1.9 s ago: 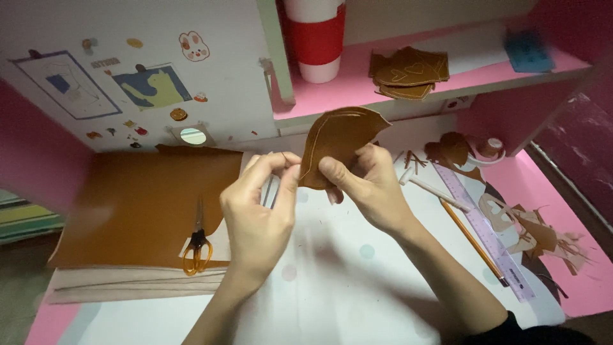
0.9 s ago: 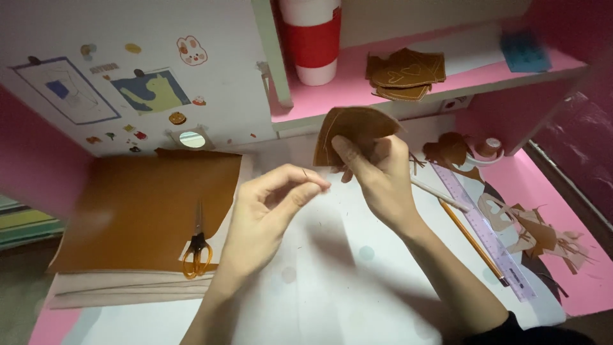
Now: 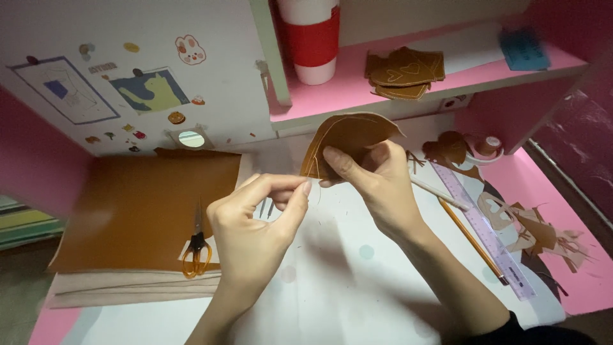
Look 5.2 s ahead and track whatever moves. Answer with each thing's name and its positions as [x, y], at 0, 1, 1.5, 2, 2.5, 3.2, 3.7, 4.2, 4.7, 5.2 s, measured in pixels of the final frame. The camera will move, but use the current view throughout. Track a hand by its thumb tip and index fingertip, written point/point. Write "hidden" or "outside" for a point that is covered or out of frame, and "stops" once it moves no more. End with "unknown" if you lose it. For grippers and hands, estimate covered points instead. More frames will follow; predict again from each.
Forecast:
brown stitched leather piece: [347, 142] [319, 215] [349, 200] [339, 189] [324, 144] [319, 148] [322, 152] [322, 147] [342, 132] [339, 135]
sewing needle with thread: [312, 179] [308, 169] [305, 164] [286, 171] hidden hidden [319, 180] [320, 174] [312, 174] [312, 175]
left hand: [303, 186]/[308, 189] [294, 185]/[295, 182] [293, 165]/[305, 166] [278, 165]/[287, 168] [262, 151]/[275, 151] [287, 172]/[303, 179] [309, 181]/[317, 177] [305, 179]/[312, 173] [303, 178]/[310, 166] [302, 181]/[311, 166]
right hand: [328, 150]/[325, 144] [312, 186]/[304, 182] [328, 174]/[317, 167] [309, 181]/[307, 178] [301, 164]/[294, 175] [318, 172]/[324, 181] [331, 188]/[333, 182] [321, 177]/[335, 182] [321, 154]/[330, 172] [320, 156]/[329, 168]

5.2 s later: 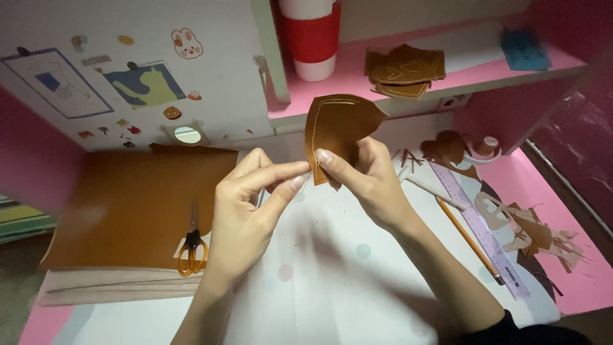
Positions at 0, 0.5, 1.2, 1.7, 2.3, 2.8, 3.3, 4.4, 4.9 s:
brown stitched leather piece: [338, 131] [324, 142] [335, 133] [340, 125] [337, 130] [320, 142] [326, 140] [335, 151] [331, 143]
sewing needle with thread: [310, 172] [303, 175] hidden hidden hidden [302, 177] hidden hidden [288, 157]
left hand: [300, 178]/[309, 163] [307, 178]/[290, 176] [304, 173]/[306, 169] [301, 176]/[311, 169] [294, 182]/[308, 169] [303, 178]/[287, 178] [295, 173]/[315, 173] [299, 169]/[308, 159] [284, 164]/[295, 168]
right hand: [319, 153]/[328, 165] [306, 167]/[314, 179] [314, 160]/[313, 165] [318, 155]/[319, 161] [319, 155]/[337, 172] [307, 170]/[312, 179] [312, 164]/[320, 176] [310, 155]/[309, 154] [305, 156]/[299, 156]

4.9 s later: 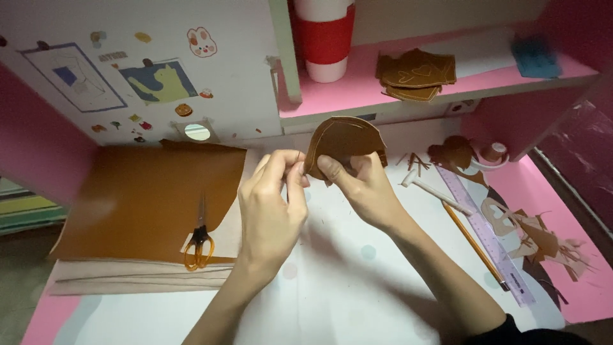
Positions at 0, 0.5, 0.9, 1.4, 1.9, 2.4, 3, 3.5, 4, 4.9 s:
brown stitched leather piece: [343, 144] [353, 140] [364, 125] [364, 128] [364, 140] [356, 148] [346, 197] [343, 205] [354, 150] [349, 153]
sewing needle with thread: [300, 156] [314, 158] [328, 168] [318, 167] [321, 171] [316, 169] hidden hidden hidden hidden
left hand: [296, 163]/[307, 167] [314, 167]/[324, 166] [319, 168]/[330, 169] [293, 159]/[314, 160] [310, 174]/[319, 174] [306, 176]/[315, 178] [301, 175]/[310, 181] [301, 170]/[306, 169] [308, 164]/[313, 173] [286, 155]/[299, 149]
right hand: [316, 156]/[311, 156] [341, 139]/[335, 133] [340, 143]/[342, 150] [334, 149]/[333, 144] [332, 154]/[333, 157] [331, 155]/[335, 156] [330, 175]/[322, 162] [334, 175]/[321, 171] [326, 156]/[323, 179] [317, 159]/[304, 152]

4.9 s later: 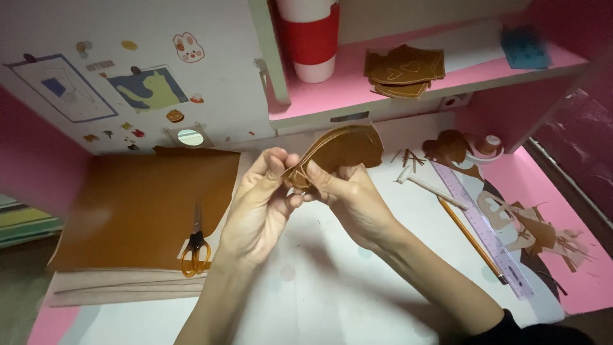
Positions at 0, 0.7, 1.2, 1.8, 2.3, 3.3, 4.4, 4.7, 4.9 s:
brown stitched leather piece: [337, 153] [328, 132] [319, 142] [318, 142] [317, 142] [324, 135] [324, 149] [332, 147] [325, 147]
sewing needle with thread: hidden [295, 171] [323, 186] [323, 183] [323, 183] [313, 180] hidden hidden hidden
left hand: [275, 158]/[288, 151] [279, 158]/[292, 167] [312, 186]/[314, 185] [312, 185]/[316, 186] [312, 185]/[314, 188] [304, 180]/[312, 187] [301, 178]/[310, 168] [321, 180]/[323, 184] [317, 178]/[316, 181]
right hand: [305, 161]/[292, 154] [319, 148]/[309, 174] [318, 174]/[332, 183] [319, 158]/[338, 183] [317, 161]/[332, 178] [317, 155]/[323, 157] [314, 167]/[311, 144] [318, 165]/[321, 158] [309, 165]/[313, 166]

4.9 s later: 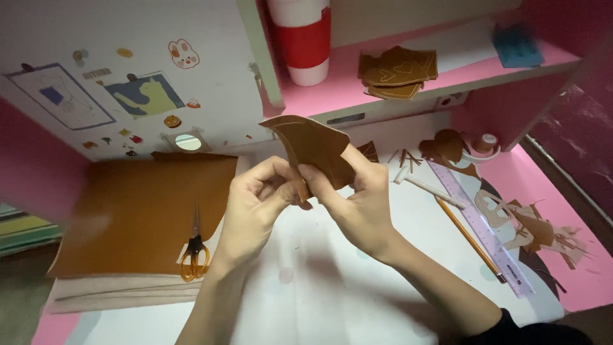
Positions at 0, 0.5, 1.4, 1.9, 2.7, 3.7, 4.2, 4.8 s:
brown stitched leather piece: [314, 149] [310, 139] [356, 123] [353, 125] [316, 150] [348, 129] [343, 107] [344, 130]
sewing needle with thread: hidden hidden [296, 147] [305, 152] hidden [313, 159] [302, 166] [305, 160]
left hand: [308, 180]/[308, 183] [293, 170]/[304, 171] [307, 158]/[319, 148] [306, 159]/[322, 158] [315, 162]/[322, 161] [309, 158]/[322, 161] [292, 154]/[291, 151] [297, 163]/[302, 160]
right hand: [299, 168]/[303, 168] [302, 156]/[305, 167] [336, 130]/[329, 138] [336, 123]/[323, 135] [322, 144]/[323, 146] [325, 139]/[328, 142] [327, 132]/[329, 135] [314, 149]/[318, 142]

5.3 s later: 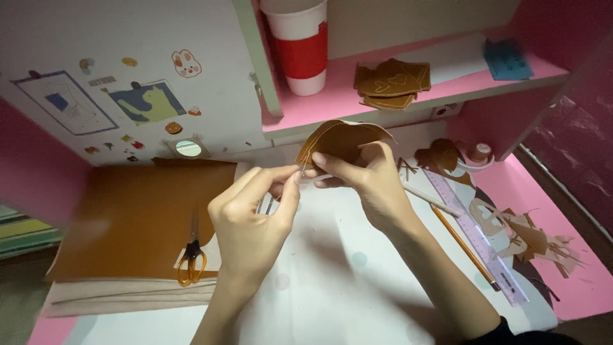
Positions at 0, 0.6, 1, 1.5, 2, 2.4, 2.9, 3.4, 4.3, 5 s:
brown stitched leather piece: [342, 144] [337, 148] [329, 184] [328, 201] [324, 215] [349, 180] [341, 172] [341, 174] [335, 166] [336, 154]
sewing needle with thread: [303, 167] [302, 167] hidden hidden hidden hidden hidden hidden [276, 162] [270, 167]
left hand: [292, 174]/[301, 171] [293, 173]/[302, 169] [287, 172]/[296, 170] [289, 166]/[297, 164] [282, 173]/[291, 176] [279, 181]/[294, 179] [289, 181]/[305, 182] [293, 187]/[296, 197] [273, 158]/[286, 159] [250, 171]/[268, 148]
right hand: [308, 155]/[311, 152] [309, 158]/[311, 154] [307, 169]/[306, 152] [310, 177]/[315, 161] [322, 189]/[303, 176] [322, 172]/[327, 170] [314, 189]/[310, 193] [312, 191]/[304, 196] [304, 189]/[294, 192] [306, 177]/[297, 175]

